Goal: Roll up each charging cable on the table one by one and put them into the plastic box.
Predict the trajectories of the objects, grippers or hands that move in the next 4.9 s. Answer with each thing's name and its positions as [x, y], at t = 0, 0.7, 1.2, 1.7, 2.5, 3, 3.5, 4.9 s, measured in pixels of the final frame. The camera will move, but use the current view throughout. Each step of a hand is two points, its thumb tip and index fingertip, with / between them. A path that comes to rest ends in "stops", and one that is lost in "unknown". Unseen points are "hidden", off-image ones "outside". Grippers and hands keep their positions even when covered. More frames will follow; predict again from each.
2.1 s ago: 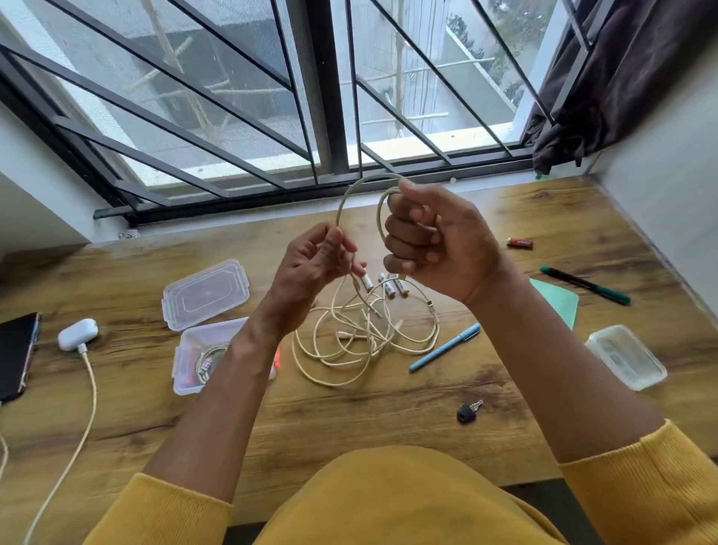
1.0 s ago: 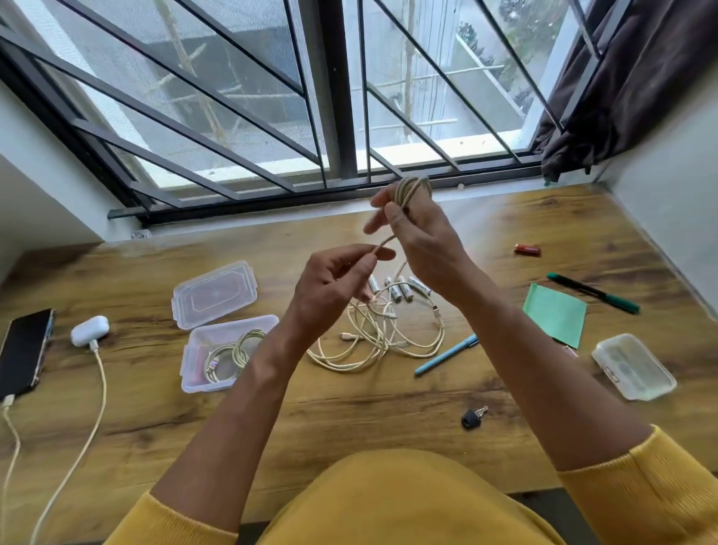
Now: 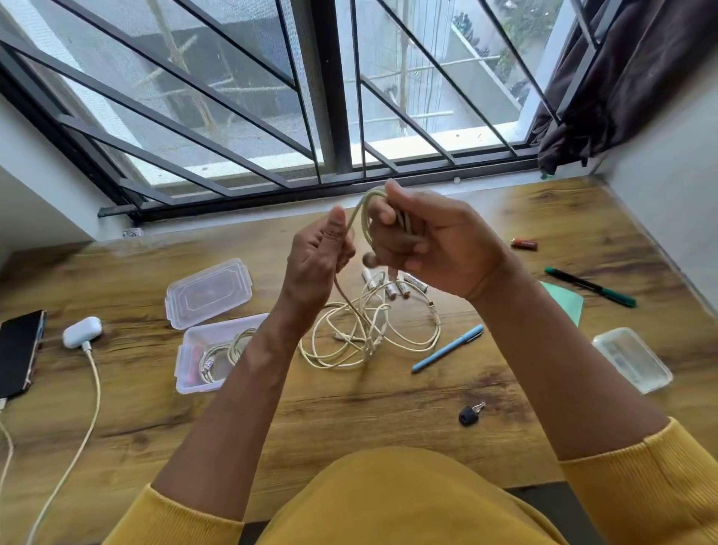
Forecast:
beige charging cable: [374, 211] [402, 178] [372, 273] [350, 247] [283, 258] [267, 275] [214, 264] [194, 267]
left hand: [337, 212]/[354, 249] [382, 240]/[395, 249] [373, 259]/[367, 273] [309, 223]/[316, 248] [263, 266]/[281, 281] [250, 289]/[258, 290] [201, 275]/[207, 273] [188, 280]/[194, 284]
right hand: [382, 192]/[384, 227] [388, 184]/[369, 177] [364, 215]/[364, 296] [348, 229]/[345, 273] [286, 232]/[255, 261] [284, 240]/[267, 272] [234, 273]/[253, 270] [230, 282]/[236, 303]

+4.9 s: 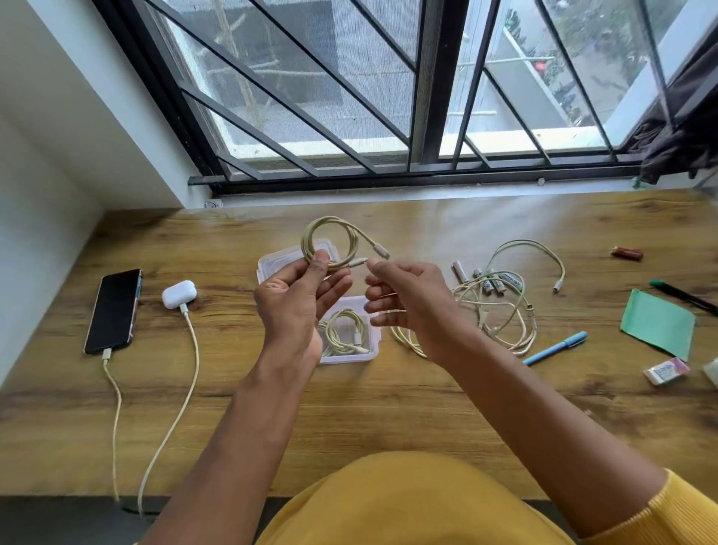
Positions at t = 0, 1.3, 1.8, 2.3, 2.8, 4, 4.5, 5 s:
beige charging cable: [332, 242] [354, 246] [342, 255] [340, 263] [331, 284] [324, 303] [329, 301] [320, 273]
left hand: [326, 254]/[329, 259] [348, 260]/[348, 267] [334, 265]/[326, 260] [331, 272]/[324, 258] [311, 281]/[322, 287] [309, 250]/[327, 281] [321, 266]/[327, 294] [290, 257]/[311, 287]
right hand: [368, 261]/[367, 282] [403, 254]/[367, 253] [371, 254]/[375, 244] [374, 259]/[373, 261] [349, 293]/[354, 278] [338, 286]/[328, 293] [342, 280]/[346, 283] [342, 259]/[351, 266]

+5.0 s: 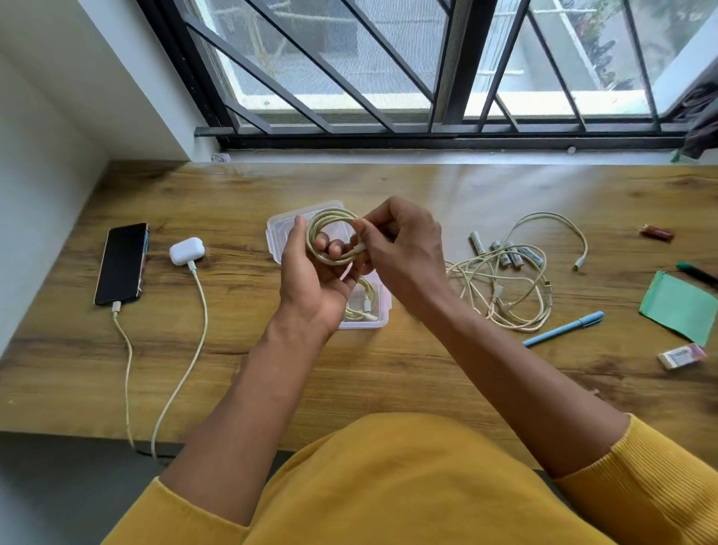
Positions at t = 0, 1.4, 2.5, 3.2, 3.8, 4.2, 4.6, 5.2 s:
beige charging cable: [334, 236] [352, 264] [335, 241] [340, 253] [337, 258] [344, 259] [352, 253] [352, 258]
left hand: [303, 218]/[325, 250] [355, 210]/[344, 264] [292, 198]/[313, 235] [304, 209]/[317, 240] [308, 204]/[325, 236] [315, 197]/[332, 238] [334, 193]/[350, 228] [342, 195]/[349, 236]
right hand: [358, 223]/[367, 231] [358, 226]/[365, 240] [322, 256]/[325, 238] [343, 238]/[346, 258] [347, 228]/[346, 237] [345, 234]/[348, 226] [359, 237]/[358, 215] [355, 240]/[355, 253]

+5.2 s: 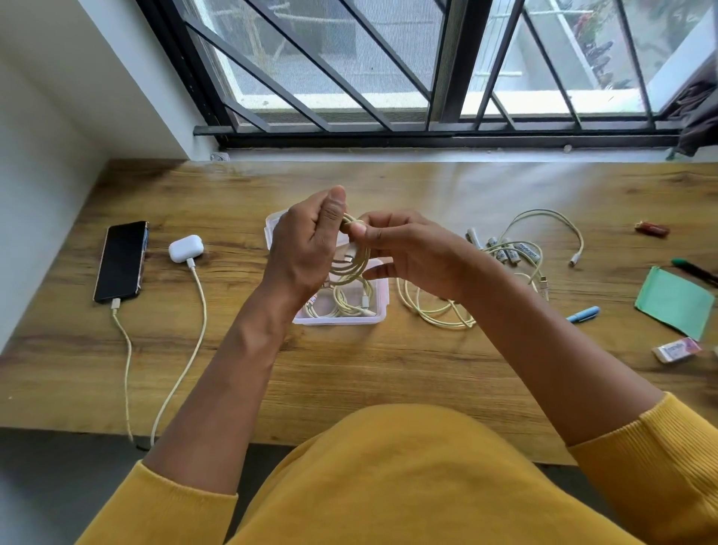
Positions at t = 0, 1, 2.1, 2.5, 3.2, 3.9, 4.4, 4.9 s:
beige charging cable: [349, 252] [343, 227] [347, 240] [350, 232] [350, 232] [341, 280] [349, 291] [352, 292]
left hand: [339, 189]/[346, 230] [327, 191]/[329, 203] [297, 230]/[304, 220] [326, 239]/[344, 223] [341, 238]/[340, 217] [335, 287]/[326, 270] [357, 285]/[337, 278] [343, 284]/[334, 270]
right hand: [352, 234]/[352, 247] [360, 231]/[356, 233] [370, 235]/[361, 248] [370, 228]/[362, 241] [368, 226]/[358, 236] [354, 271]/[357, 277] [367, 281]/[367, 273] [365, 277]/[361, 264]

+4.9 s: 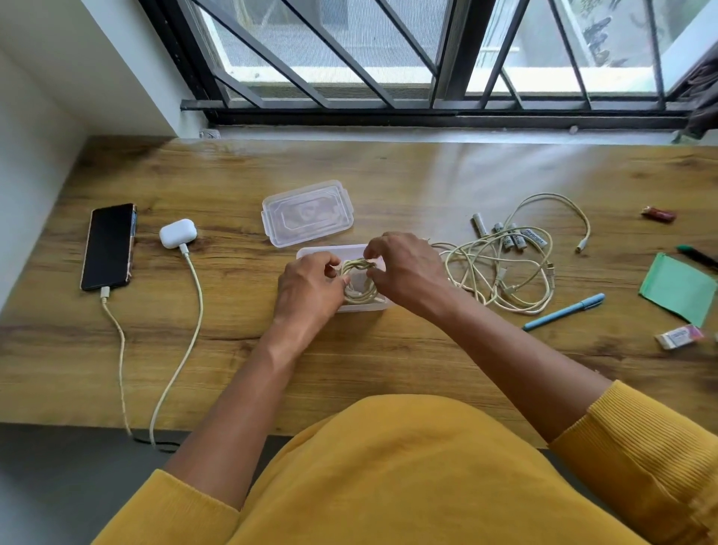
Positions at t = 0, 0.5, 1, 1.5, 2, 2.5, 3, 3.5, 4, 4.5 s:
beige charging cable: [482, 273] [482, 273] [456, 281] [485, 270] [525, 263] [542, 231] [575, 190] [545, 216] [582, 181] [560, 171]
left hand: [347, 272]/[336, 257] [315, 248]/[331, 236] [398, 253]/[414, 244] [471, 278]/[476, 267] [518, 255]/[524, 236] [549, 174]/[537, 185] [556, 250]/[546, 278] [560, 172]/[530, 222] [502, 163]/[478, 219] [542, 221]/[554, 241]
right hand: [369, 265]/[365, 251] [396, 239]/[384, 230] [439, 253]/[432, 247] [536, 264]/[535, 247] [547, 248]/[550, 255] [597, 183]/[565, 207] [621, 136]/[599, 100] [557, 214]/[530, 204] [632, 168]/[626, 198] [564, 140]/[549, 136]

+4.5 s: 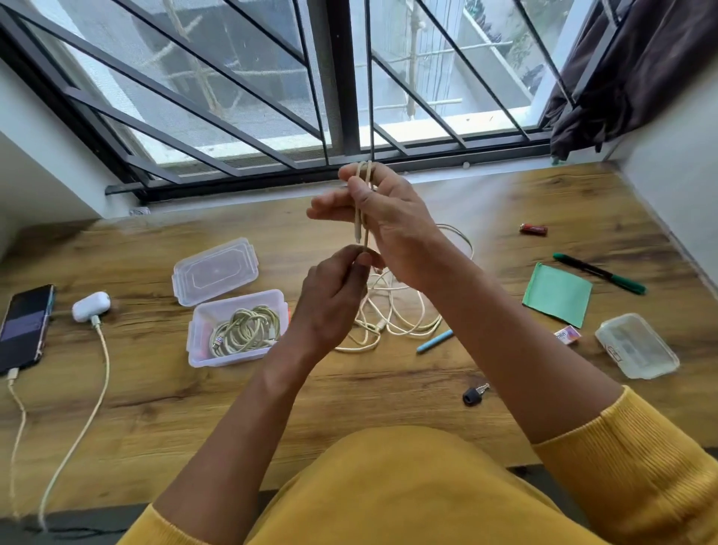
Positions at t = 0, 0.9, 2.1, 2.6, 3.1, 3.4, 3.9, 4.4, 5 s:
beige charging cable: [363, 208] [308, 262] [241, 275] [245, 288] [262, 221] [295, 202] [283, 240] [249, 265] [297, 216]
left hand: [365, 251]/[382, 267] [287, 202]/[286, 219] [234, 245]/[236, 259] [257, 250]/[236, 268] [240, 226]/[245, 225] [289, 273]/[304, 283] [260, 273]/[261, 285] [235, 229]/[234, 246] [285, 272]/[287, 283]
right hand: [355, 183]/[344, 182] [317, 225]/[312, 287] [253, 276]/[220, 293] [246, 276]/[210, 292] [258, 223]/[222, 219] [286, 198]/[269, 166] [282, 250]/[268, 233] [253, 255]/[231, 289] [296, 202]/[282, 186]

